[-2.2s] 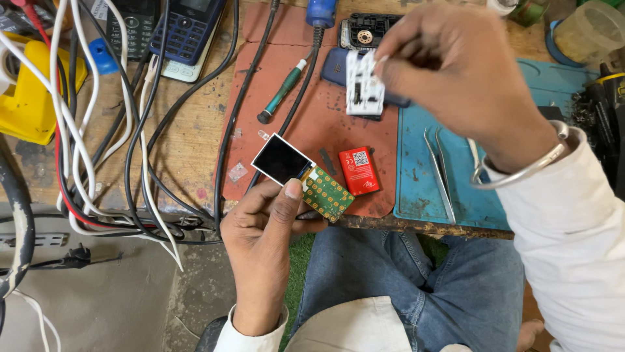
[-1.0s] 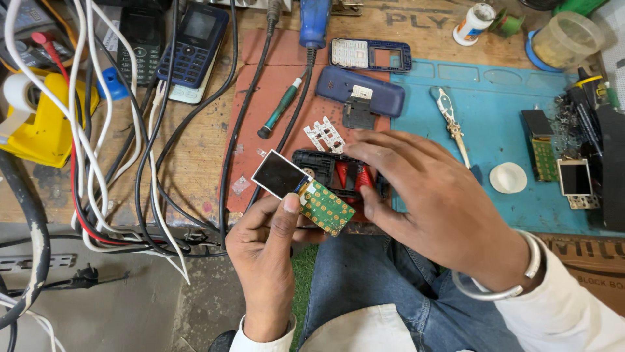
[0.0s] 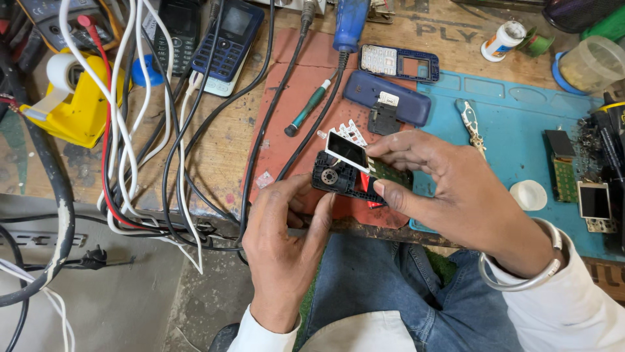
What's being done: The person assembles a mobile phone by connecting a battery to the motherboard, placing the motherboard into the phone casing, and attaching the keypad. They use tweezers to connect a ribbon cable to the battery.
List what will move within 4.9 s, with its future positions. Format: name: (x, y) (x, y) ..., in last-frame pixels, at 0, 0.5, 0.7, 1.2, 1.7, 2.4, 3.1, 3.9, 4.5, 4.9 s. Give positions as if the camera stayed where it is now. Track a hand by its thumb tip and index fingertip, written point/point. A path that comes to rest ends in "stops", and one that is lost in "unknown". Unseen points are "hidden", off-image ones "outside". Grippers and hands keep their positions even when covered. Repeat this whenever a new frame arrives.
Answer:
green phone motherboard with screen: (369, 164) (359, 181) (360, 183) (367, 176) (364, 175) (362, 175) (368, 180) (369, 189) (380, 239) (383, 249)
black phone casing: (359, 182) (359, 182) (359, 182) (359, 182) (361, 179) (359, 178) (369, 180) (370, 194) (379, 235) (386, 237)
left hand: (330, 199)/(308, 177) (323, 204)/(307, 188) (328, 207)/(312, 193) (322, 195)/(317, 182) (334, 201)/(313, 165) (337, 201)/(309, 151) (331, 202)/(309, 148) (330, 205)/(280, 155) (325, 220)/(393, 200) (335, 221)/(398, 215)
right hand: (381, 191)/(373, 153) (387, 185)/(371, 175) (391, 185)/(374, 179) (376, 199)/(374, 161) (368, 199)/(366, 150) (359, 197)/(352, 143) (347, 201)/(360, 70) (356, 217)/(377, 137) (376, 273)/(406, 178) (387, 279)/(436, 216)

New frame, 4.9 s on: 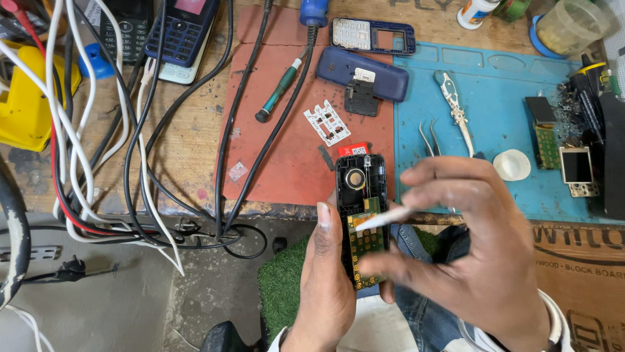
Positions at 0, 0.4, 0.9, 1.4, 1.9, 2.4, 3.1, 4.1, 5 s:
green phone motherboard with screen: (366, 231) (381, 238) (390, 237) (401, 214) (388, 203) (394, 193) (396, 196) (377, 232) (381, 231)
black phone casing: (363, 217) (380, 221) (389, 226) (406, 201) (393, 195) (396, 188) (394, 193) (374, 225) (377, 221)
left hand: (314, 206)/(381, 195) (340, 216)/(381, 179) (352, 217)/(386, 175) (345, 212)/(386, 179) (320, 203)/(359, 177) (320, 210)/(347, 166) (322, 232)/(335, 161) (354, 233)/(345, 192) (365, 235)/(356, 192)
right hand: (371, 261)/(417, 191) (397, 202)/(415, 153) (411, 189)/(412, 159) (463, 173)/(464, 150) (420, 212)/(435, 152) (421, 198)/(439, 149) (428, 204)/(434, 164) (430, 217)/(434, 178) (400, 205)/(415, 187)

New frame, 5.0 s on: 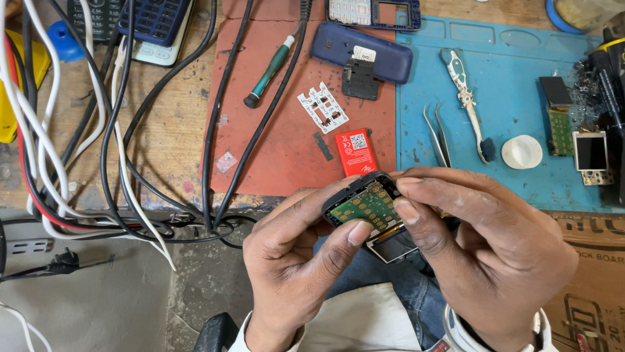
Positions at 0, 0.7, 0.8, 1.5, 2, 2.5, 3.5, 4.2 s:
green phone motherboard with screen: (381, 225) (392, 233) (390, 233) (392, 236) (396, 232) (396, 232) (387, 234) (360, 204)
black phone casing: (376, 215) (386, 225) (385, 224) (388, 227) (391, 223) (391, 221) (383, 226) (361, 203)
left hand: (364, 230)/(353, 183) (374, 239)/(367, 193) (373, 241)/(367, 194) (376, 240)/(372, 194) (382, 237)/(377, 192) (386, 248)/(382, 202) (374, 241)/(369, 193) (346, 208)/(330, 165)
right hand: (401, 198)/(418, 179) (419, 208)/(415, 187) (417, 212)/(416, 188) (430, 212)/(419, 191) (424, 204)/(432, 181) (416, 233)/(416, 196) (412, 232)/(404, 212) (440, 160)/(447, 143)

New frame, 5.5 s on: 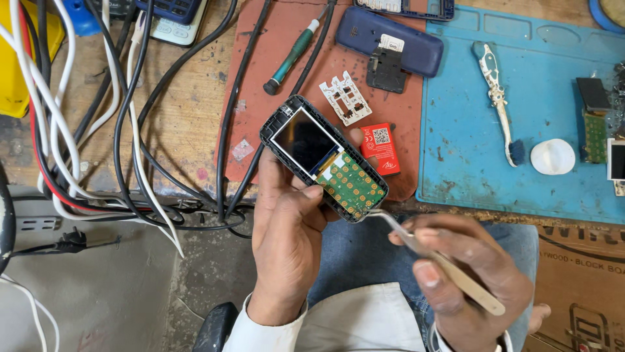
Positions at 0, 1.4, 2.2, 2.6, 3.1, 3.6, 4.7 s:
green phone motherboard with screen: (328, 164) (326, 160) (325, 158) (327, 158) (329, 158) (329, 155) (335, 152)
black phone casing: (324, 158) (321, 155) (322, 153) (322, 153) (327, 150) (326, 147) (331, 146)
curved metal tweezers: (437, 259) (398, 252) (391, 251) (390, 249) (388, 246) (395, 252) (445, 144)
left hand: (310, 187)/(301, 117) (315, 188)/(293, 121) (348, 207)/(296, 123) (346, 206)/(295, 127) (342, 204)/(281, 116) (344, 200)/(281, 118) (349, 201)/(279, 109)
right hand: (422, 259)/(431, 232) (380, 238)/(396, 230) (377, 249)/(392, 241) (376, 244)/(391, 239) (375, 246)/(391, 233) (382, 250)/(401, 242) (426, 174)/(437, 158)

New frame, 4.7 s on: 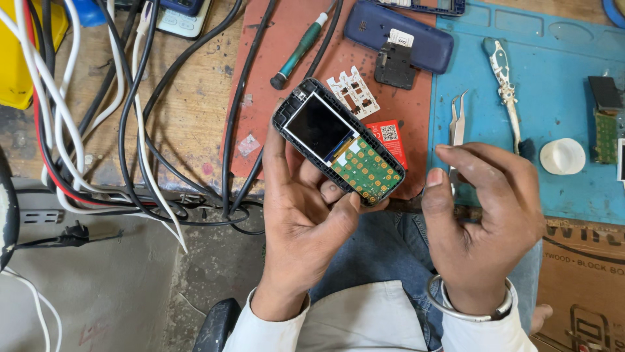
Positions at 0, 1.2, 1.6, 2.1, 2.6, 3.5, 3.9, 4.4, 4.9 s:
green phone motherboard with screen: (343, 149) (305, 147) stops
black phone casing: (339, 143) (301, 140) (302, 141) (303, 141) (305, 138) (300, 139) stops
white keypad membrane: (353, 93) (348, 87) (352, 89) (352, 94) (340, 167) (322, 166) stops
left hand: (356, 198)/(286, 104) (311, 187)/(248, 104) (310, 183)/(248, 102) (308, 184)/(250, 101) (303, 184)/(250, 99) (317, 178)/(246, 102) stops
right hand: (435, 172)/(447, 156) (359, 110)/(367, 79) (366, 107)/(380, 58) (360, 110)/(364, 85) (368, 166)/(371, 131) (346, 175)/(354, 151) stops

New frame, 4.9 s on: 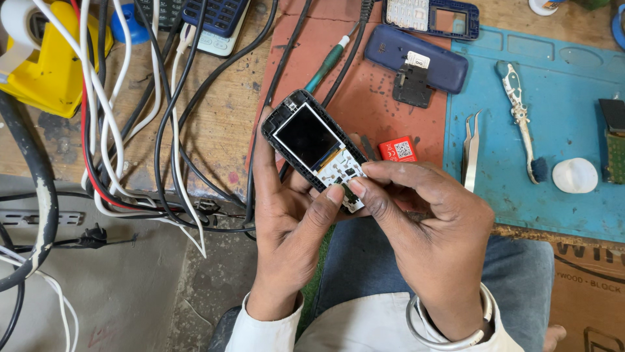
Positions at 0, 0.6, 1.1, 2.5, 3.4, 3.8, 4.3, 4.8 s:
green phone motherboard with screen: (326, 155) (326, 157) (326, 156) (326, 155) (334, 144) (335, 143) (334, 146) (344, 152)
black phone casing: (321, 152) (321, 152) (322, 151) (322, 150) (330, 139) (331, 138) (330, 140) (342, 146)
left hand: (336, 192)/(271, 119) (333, 188)/(272, 120) (335, 189)/(273, 120) (351, 203)/(268, 119) (354, 202)/(304, 119) (333, 204)/(309, 123) (339, 190)/(311, 124) (345, 193)/(323, 126)
right hand: (362, 188)/(368, 165) (359, 185)/(368, 164) (360, 184)/(369, 163) (376, 188)/(375, 166) (377, 187)/(380, 163) (375, 189)/(379, 165) (375, 190)/(381, 167) (379, 179)/(381, 149)

